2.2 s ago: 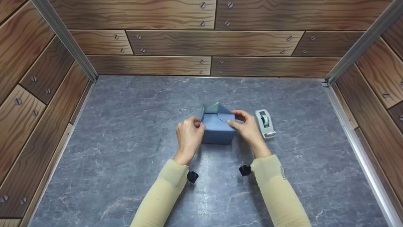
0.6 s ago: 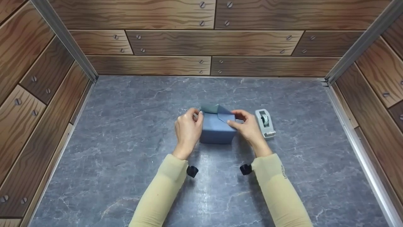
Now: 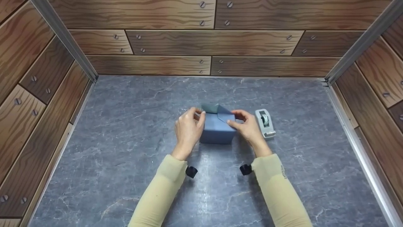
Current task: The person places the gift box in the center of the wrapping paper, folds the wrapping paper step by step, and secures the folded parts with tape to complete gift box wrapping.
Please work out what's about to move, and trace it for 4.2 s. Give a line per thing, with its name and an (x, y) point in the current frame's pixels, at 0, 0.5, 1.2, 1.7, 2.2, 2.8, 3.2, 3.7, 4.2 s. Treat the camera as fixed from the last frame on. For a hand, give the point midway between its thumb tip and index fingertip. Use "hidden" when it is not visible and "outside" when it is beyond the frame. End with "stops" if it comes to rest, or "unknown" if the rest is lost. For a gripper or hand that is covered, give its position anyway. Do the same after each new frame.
left hand: (209, 116) (212, 123) (218, 126) (221, 127) (221, 127) (215, 128) (214, 125) (211, 117) (212, 115)

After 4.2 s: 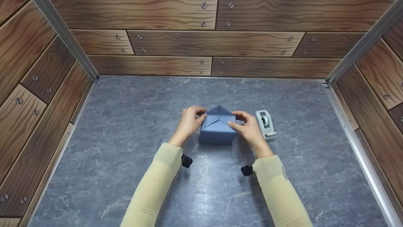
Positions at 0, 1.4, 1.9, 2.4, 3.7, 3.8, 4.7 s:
right hand: (235, 121) (235, 121) (234, 121) (235, 121) (234, 121) (234, 121) (227, 132)

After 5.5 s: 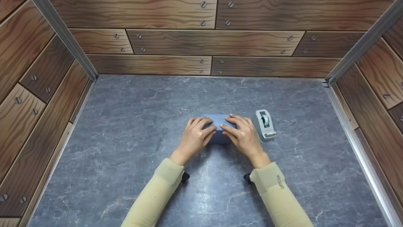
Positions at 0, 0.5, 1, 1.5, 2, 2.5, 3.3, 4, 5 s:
left hand: (221, 132) (212, 118) (214, 120) stops
right hand: (227, 132) (227, 132) (227, 132) (227, 133) (240, 125) (272, 122) (279, 133) (275, 133) (274, 134)

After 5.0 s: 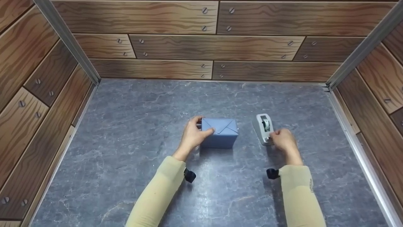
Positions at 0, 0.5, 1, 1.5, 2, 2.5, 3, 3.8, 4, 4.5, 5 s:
piece of clear tape: hidden hidden (270, 134) (273, 141) (274, 144) (274, 144) (273, 143) (275, 142) (275, 143) (257, 145) (237, 141)
right hand: (275, 138) (276, 136) (276, 137) (278, 144) (279, 148) (278, 148) (279, 147) (281, 146) (281, 147) (261, 149) (243, 144)

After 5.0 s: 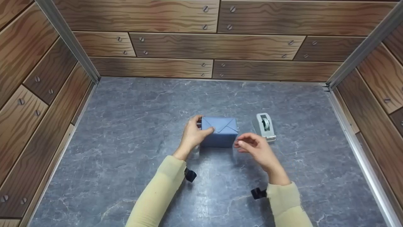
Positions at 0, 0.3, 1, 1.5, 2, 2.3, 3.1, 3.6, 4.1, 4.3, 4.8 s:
piece of clear tape: (237, 140) (226, 136) (219, 129) stops
left hand: (214, 124) (214, 125) (215, 125) (215, 125) (215, 125) (215, 124) (214, 124) (221, 127) (222, 131) stops
right hand: (243, 143) (233, 142) (224, 138) stops

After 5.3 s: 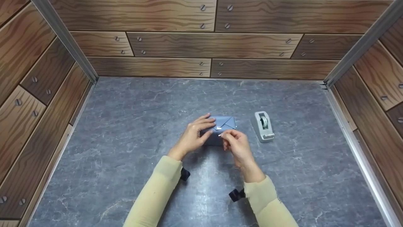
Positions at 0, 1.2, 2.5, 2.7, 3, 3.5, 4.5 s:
left hand: (220, 130) (221, 131) (221, 132) (221, 132) (222, 132) (223, 133) (209, 131)
right hand: (227, 138) (223, 135) (225, 141) (222, 140) (221, 140) (227, 144) (238, 136)

